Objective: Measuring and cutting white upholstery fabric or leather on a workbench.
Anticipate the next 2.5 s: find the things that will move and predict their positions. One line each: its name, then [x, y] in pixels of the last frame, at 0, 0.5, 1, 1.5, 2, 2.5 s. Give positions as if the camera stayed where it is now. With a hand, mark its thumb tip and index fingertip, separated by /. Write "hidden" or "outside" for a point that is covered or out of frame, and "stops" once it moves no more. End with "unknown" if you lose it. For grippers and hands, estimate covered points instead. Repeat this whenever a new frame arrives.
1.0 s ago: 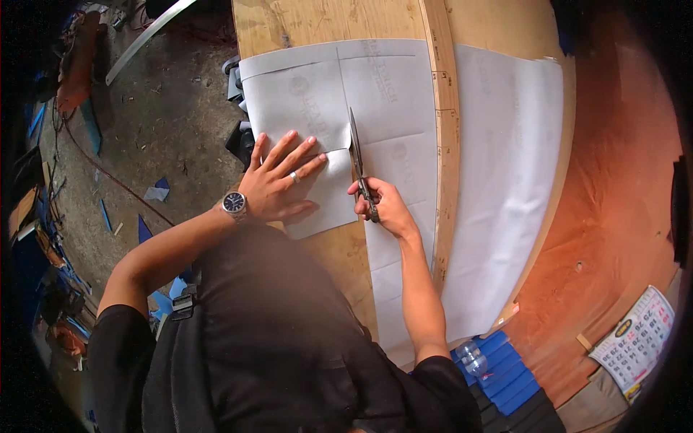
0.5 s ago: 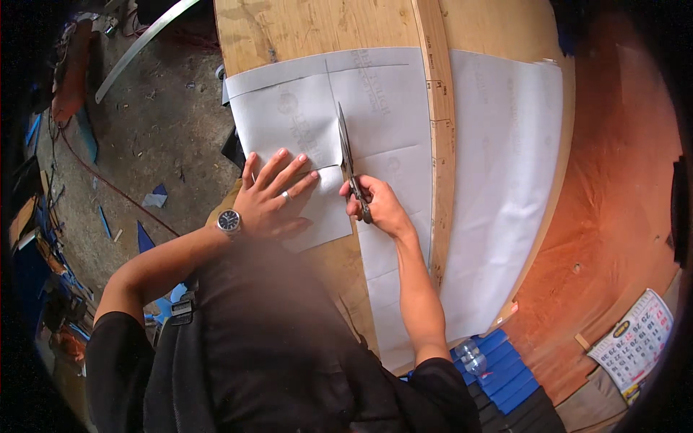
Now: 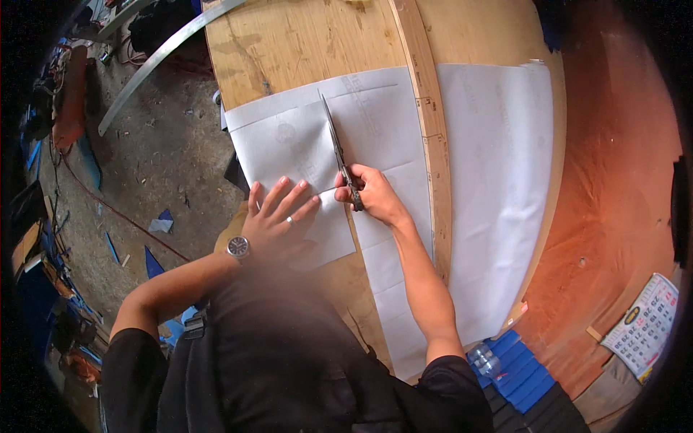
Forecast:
metal scissors with black handles: [342, 162] [337, 140] [361, 241] [322, 237] [413, 284] [163, 419]
small white fabric piece: [290, 175] [292, 169] [292, 182] [281, 175] [277, 181] hidden
left hand: [306, 243]/[314, 202] [309, 243]/[315, 201] [310, 242]/[319, 202] [312, 234]/[321, 204] [307, 187]/[316, 172] unknown
right hand: [338, 191]/[339, 187] [326, 163]/[334, 165] [356, 259]/[345, 254] [337, 242]/[311, 236] [382, 290]/[399, 283] [140, 422]/[123, 410]

